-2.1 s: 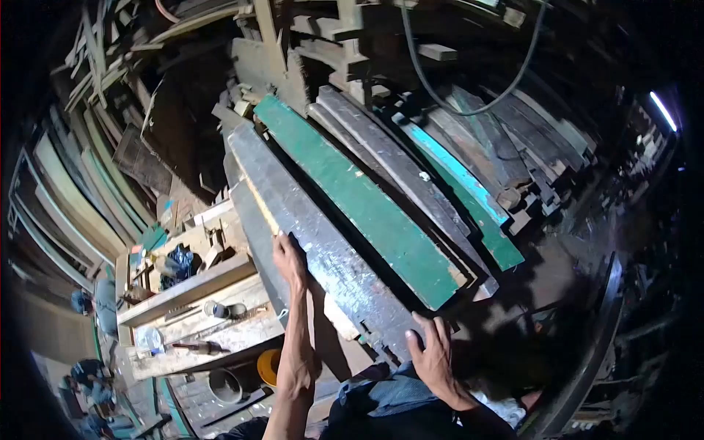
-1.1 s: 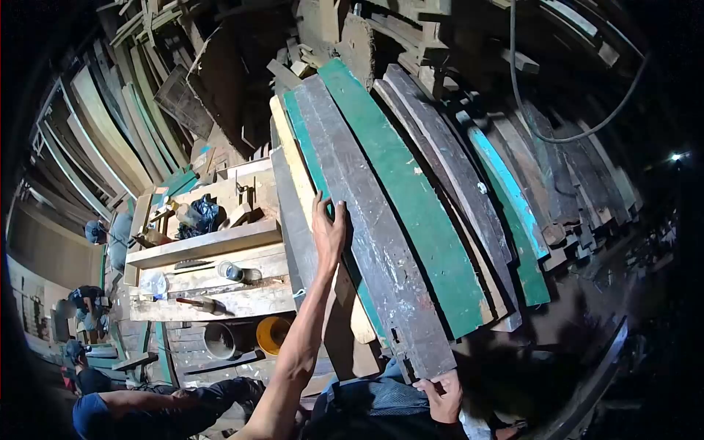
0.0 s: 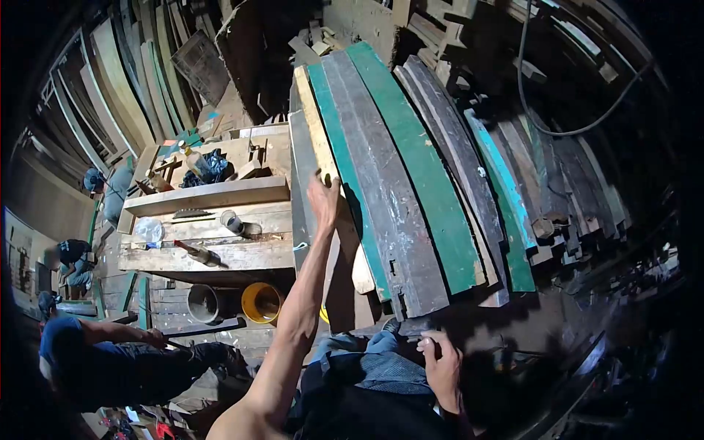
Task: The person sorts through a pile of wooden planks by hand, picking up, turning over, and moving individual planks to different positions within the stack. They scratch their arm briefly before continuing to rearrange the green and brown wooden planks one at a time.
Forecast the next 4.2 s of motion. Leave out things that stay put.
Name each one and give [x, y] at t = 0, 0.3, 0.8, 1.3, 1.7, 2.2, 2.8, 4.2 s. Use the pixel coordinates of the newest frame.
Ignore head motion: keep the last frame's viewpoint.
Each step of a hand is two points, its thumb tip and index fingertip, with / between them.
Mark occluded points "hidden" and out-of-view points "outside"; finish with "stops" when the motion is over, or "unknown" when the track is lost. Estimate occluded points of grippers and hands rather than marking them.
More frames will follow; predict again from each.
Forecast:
narrow pale yellow plank: [327, 170] [333, 175] [374, 182] [489, 179] [460, 174] [457, 179] stops
wide brown plank: [313, 209] [313, 209] [313, 209] [313, 209] [323, 218] [323, 209] [299, 212] [382, 184]
left hand: [338, 179]/[318, 169] [331, 174]/[318, 169] [373, 176]/[367, 164] [399, 196]/[398, 181] [318, 282]/[314, 276] [369, 290]/[326, 261] [310, 297]/[279, 260] [408, 360]/[374, 299]
right hand: [428, 341]/[426, 335] [433, 338]/[432, 333] [453, 285]/[443, 263] [515, 274]/[517, 254] [500, 233]/[500, 220] [485, 252]/[482, 236] [340, 307]/[343, 283] [404, 215]/[385, 204]

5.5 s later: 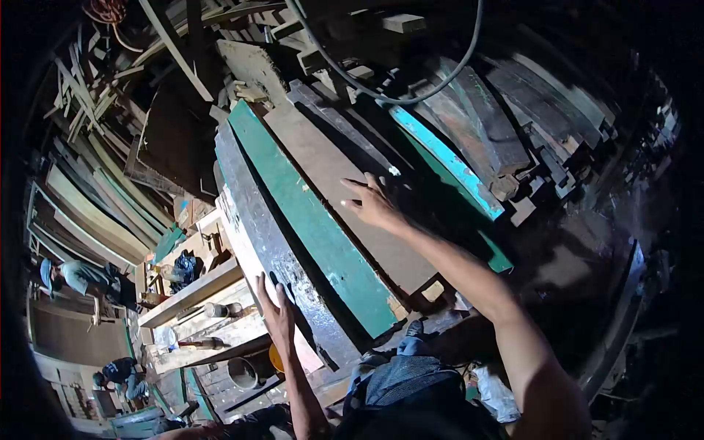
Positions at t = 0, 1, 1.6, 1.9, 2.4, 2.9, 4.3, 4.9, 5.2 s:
thick grey paint-flecked plank: [273, 244] [261, 251] [266, 265] [254, 288] [258, 274] [267, 252] [253, 233] [257, 227] [242, 233]
left hand: [280, 287]/[263, 275] [260, 270]/[258, 263] [248, 250]/[271, 248] [241, 276]/[267, 262] [249, 269]/[277, 257] [259, 245]/[252, 233] [248, 208]/[239, 200] [253, 216]/[237, 203] [241, 228]/[234, 229]
right hand: [344, 205]/[345, 182] [312, 337]/[323, 299] [299, 343]/[326, 308] [311, 376]/[332, 341] [329, 399]/[360, 356] [323, 361]/[315, 335] [307, 332]/[304, 310] [294, 304]/[286, 286] [292, 303]/[285, 286]

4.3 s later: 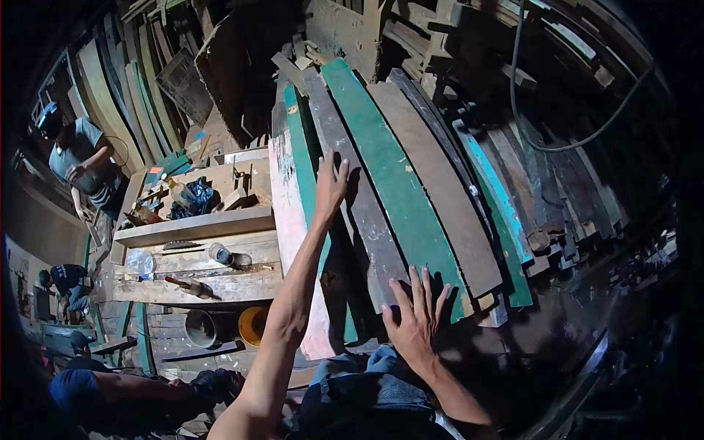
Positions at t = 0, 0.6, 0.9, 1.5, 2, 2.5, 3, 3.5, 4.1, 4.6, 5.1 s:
pink and white plank: [295, 236] [295, 236] [295, 236] [295, 236] [295, 236] [295, 244] [288, 248] [297, 252] [303, 266] [413, 225] [456, 204]
narrow green plank with chipped notch: [313, 203] [313, 203] [321, 205] [333, 197] stops
left hand: [347, 161]/[331, 148] [341, 171]/[327, 150] [320, 177]/[301, 175] [322, 194]/[318, 180] [327, 227]/[326, 209] [301, 329]/[301, 329] [281, 329]/[290, 333] [261, 279]/[279, 279] [274, 244]/[291, 241] [381, 187]/[391, 190] [433, 170]/[428, 178]
right hand: [389, 309]/[396, 284] [372, 276]/[369, 255] [372, 275]/[369, 254] [368, 279]/[367, 258] [344, 303]/[339, 277] [322, 330]/[317, 305] [312, 313]/[326, 296] [319, 294]/[340, 288] [321, 322]/[346, 311] [461, 288]/[466, 298] [503, 232]/[506, 255]

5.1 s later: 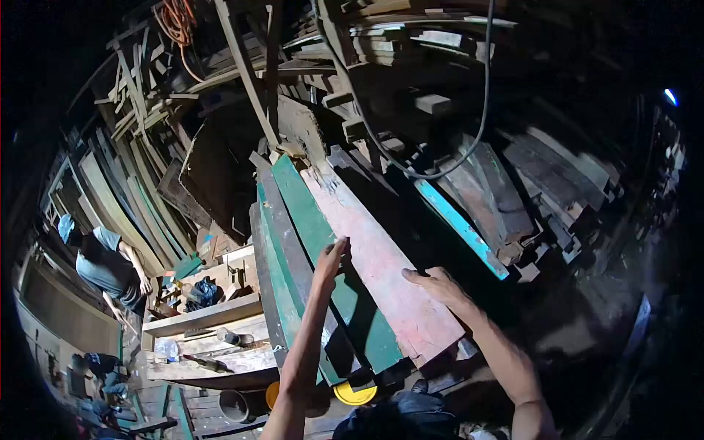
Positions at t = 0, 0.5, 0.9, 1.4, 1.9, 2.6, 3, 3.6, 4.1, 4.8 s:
pink and white plank: [374, 258] [368, 243] [370, 244] [382, 242] [386, 239] [391, 231] stops
light teal plank: [280, 291] [280, 291] [280, 291] [278, 298] [270, 297] [270, 308] [267, 307] [268, 304] [268, 297] [267, 295]
left hand: [341, 238]/[346, 245] [302, 278]/[291, 274] [308, 281]/[291, 276] [281, 311]/[282, 305] [283, 302]/[291, 293] [305, 325]/[298, 319] [305, 324]/[298, 319] [303, 327]/[301, 321] [268, 272]/[277, 268] [275, 252]/[274, 245]
right hand: [404, 273]/[427, 291] [395, 263]/[415, 260] [396, 252]/[405, 236] [419, 273]/[418, 263] [427, 277]/[431, 282] [319, 359]/[313, 330] [314, 356]/[305, 327] [315, 350]/[312, 327] [318, 387]/[311, 387] [290, 398]/[285, 398]

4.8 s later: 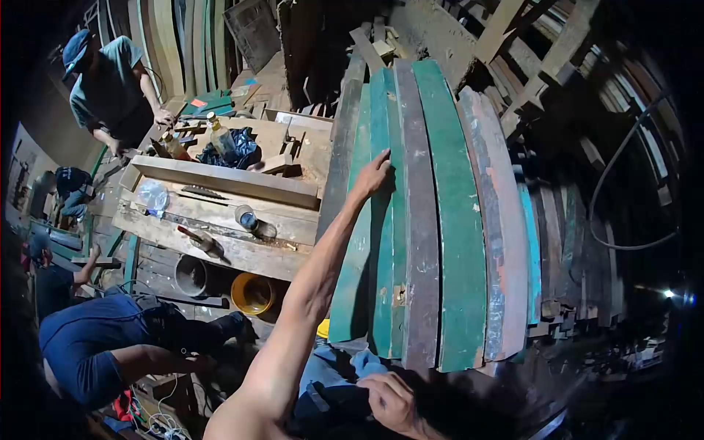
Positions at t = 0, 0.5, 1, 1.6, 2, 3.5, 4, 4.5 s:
light teal plank: [363, 214] [368, 212] [369, 234] [381, 263] stops
left hand: [390, 162]/[387, 150] [388, 181]/[381, 168] [390, 182]/[383, 168] [317, 251]/[320, 241] [307, 281]/[305, 269] [293, 251]/[292, 244] [321, 194]/[321, 186] [329, 148]/[325, 133]
right hand: [371, 386]/[365, 384] [402, 329]/[409, 305] [395, 327]/[402, 307] [421, 341]/[423, 325] [403, 359]/[400, 344] [401, 376]/[400, 366] [296, 238]/[315, 209] [291, 197]/[310, 186]

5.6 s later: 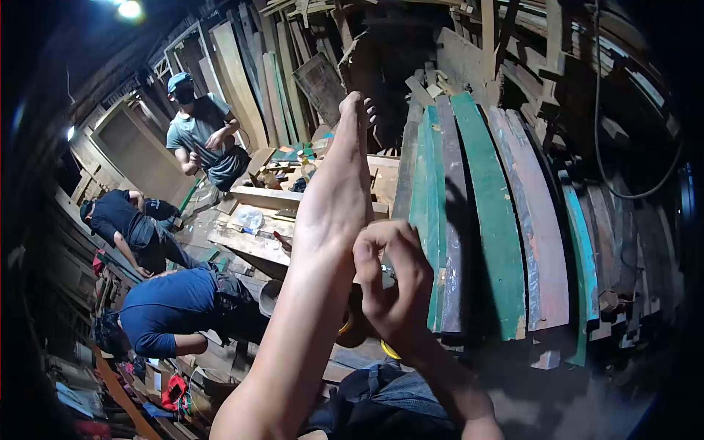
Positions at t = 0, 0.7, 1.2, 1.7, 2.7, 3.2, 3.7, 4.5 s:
thick grey paint-flecked plank: [455, 198] [455, 198] [455, 198] [455, 198] [455, 198] [455, 198] [470, 214] [448, 215]
light teal plank: [425, 209] [425, 209] [425, 209] [425, 209] [425, 209] [425, 209] [425, 209] [406, 215]
left hand: [354, 173]/[399, 113] [360, 172]/[359, 140] [336, 203]/[353, 172] [334, 199]/[331, 193] [341, 340]/[338, 329] [394, 261]/[391, 248] [463, 227]/[453, 213] [399, 214]/[397, 209]
right hand: [365, 246]/[365, 249] [334, 251]/[344, 243] [327, 260]/[336, 256] [354, 325]/[352, 329] [482, 382]/[477, 378] [456, 355]/[454, 342] [466, 347]/[462, 333] [445, 363]/[450, 347]

